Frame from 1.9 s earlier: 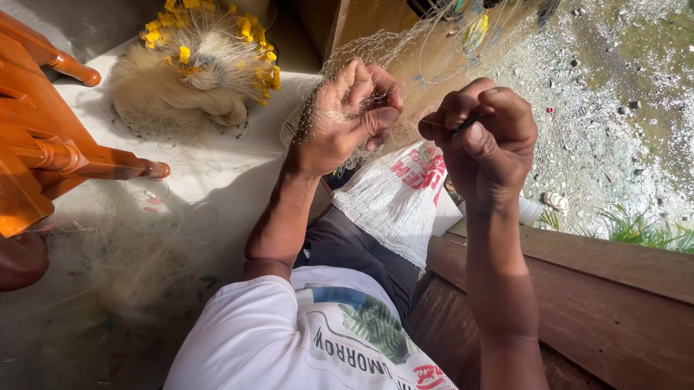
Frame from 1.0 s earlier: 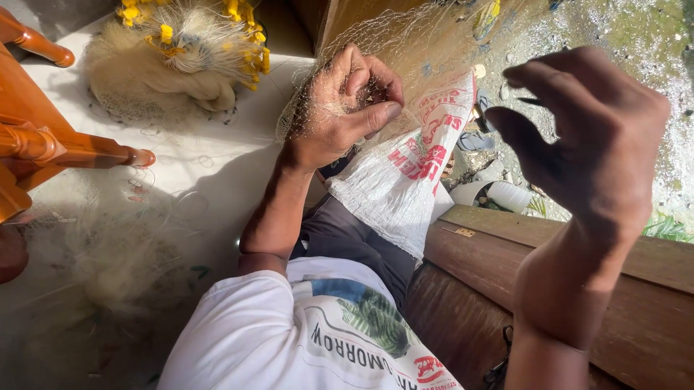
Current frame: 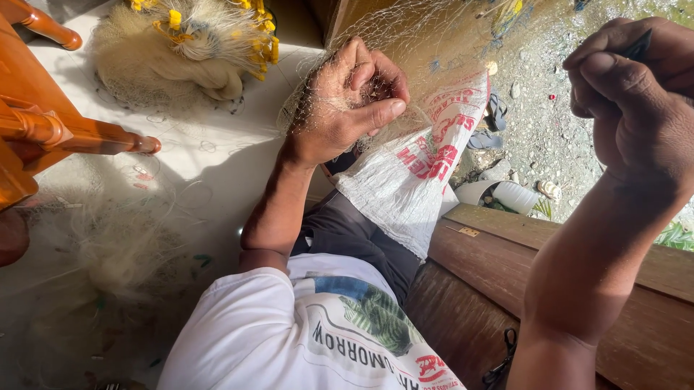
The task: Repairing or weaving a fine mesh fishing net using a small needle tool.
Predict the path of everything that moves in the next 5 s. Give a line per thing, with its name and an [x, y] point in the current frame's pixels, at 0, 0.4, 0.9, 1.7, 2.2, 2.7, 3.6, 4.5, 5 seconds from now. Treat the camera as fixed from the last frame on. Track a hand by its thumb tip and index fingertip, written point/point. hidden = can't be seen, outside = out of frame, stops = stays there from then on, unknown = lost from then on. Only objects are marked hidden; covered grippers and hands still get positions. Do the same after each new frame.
black netting needle: [635, 49] [650, 73] [551, 202] [468, 240] [649, 67] hidden hidden [465, 138] [460, 132]
fine mesh fishing net: [377, 56] [372, 59] [375, 64] [384, 70] [383, 74] [377, 75] [402, 76] [410, 85] [398, 82]
left hand: [398, 109]/[352, 87] [398, 108]/[357, 87] [401, 114]/[356, 92] [409, 123]/[369, 105] [407, 126]/[372, 114] [402, 127]/[363, 117] [419, 137]/[390, 108] [385, 53]/[401, 67] [413, 96]/[427, 74]
right hand: [598, 61]/[587, 56] [613, 82]/[606, 93] [527, 203]/[518, 203] [447, 249]/[438, 246] [614, 71]/[599, 95] [611, 24]/[608, 42] [431, 137]/[440, 106] [444, 127]/[439, 121] [438, 121]/[435, 118]

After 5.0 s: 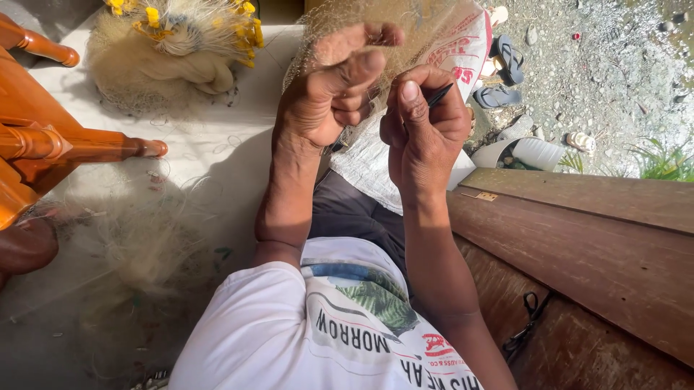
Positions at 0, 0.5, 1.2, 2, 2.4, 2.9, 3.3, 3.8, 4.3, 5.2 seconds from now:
black netting needle: [437, 96] [431, 86] [420, 47] [426, 50] [424, 51] [454, 68] [479, 168] [478, 161] [441, 80] [490, 107]
fine mesh fishing net: [363, 49] [347, 53] [328, 60] [327, 58] [335, 57] [345, 55] [347, 56] [354, 57] [391, 35] [478, 39]
left hand: [377, 62]/[397, 35] [356, 61]/[353, 55] [346, 62]/[352, 54] [382, 83]/[368, 43] [387, 90]/[382, 39] [394, 86]/[392, 30] [375, 54]/[377, 46] [370, 45]/[376, 39] [393, 51]/[397, 42] [454, 43]/[457, 28]
right hand: [411, 87]/[409, 84] [407, 78]/[405, 75] [409, 37]/[392, 31] [410, 47]/[407, 51] [409, 58]/[402, 63] [442, 59]/[424, 70] [480, 156]/[466, 167] [474, 150]/[467, 148] [399, 81]/[425, 41] [461, 86]/[460, 78]

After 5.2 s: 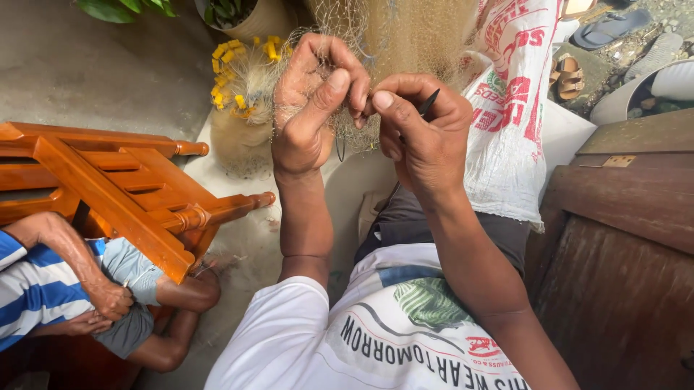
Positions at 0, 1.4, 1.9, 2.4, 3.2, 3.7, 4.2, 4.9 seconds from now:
black netting needle: [425, 106] [442, 102] [482, 66] [481, 61] [395, 125] [357, 153] [359, 126] [360, 86]
fine mesh fishing net: [374, 60] [376, 77] [355, 85] [353, 85] [376, 64] [407, 61] [369, 64] [331, 75]
left hand: [343, 78]/[349, 62] [367, 75]/[374, 67] [352, 81]/[355, 74] [358, 87]/[361, 84] [365, 83]/[368, 90] [371, 108]/[377, 106] [347, 82]/[341, 75] [329, 92]/[318, 85]
right hand: [385, 101]/[385, 93] [409, 85]/[402, 86] [461, 43]/[446, 52] [459, 46]/[446, 63] [399, 100]/[387, 89] [359, 136]/[353, 128] [468, 108]/[471, 50] [366, 89]/[347, 75]

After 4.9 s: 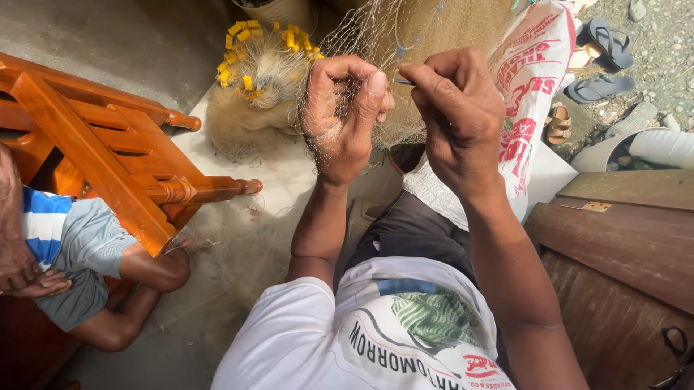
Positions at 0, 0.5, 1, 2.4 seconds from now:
black netting needle: [410, 82] [406, 91] [425, 93] [439, 71]
fine mesh fishing net: [385, 65] [386, 68] [400, 70] [397, 73]
left hand: [378, 83]/[369, 73] [381, 80]/[372, 71] [404, 87]/[397, 70] [414, 66]/[409, 54]
right hand: [414, 86]/[399, 69] [407, 97]/[398, 81] [434, 97]/[439, 62] [453, 70]/[436, 60]

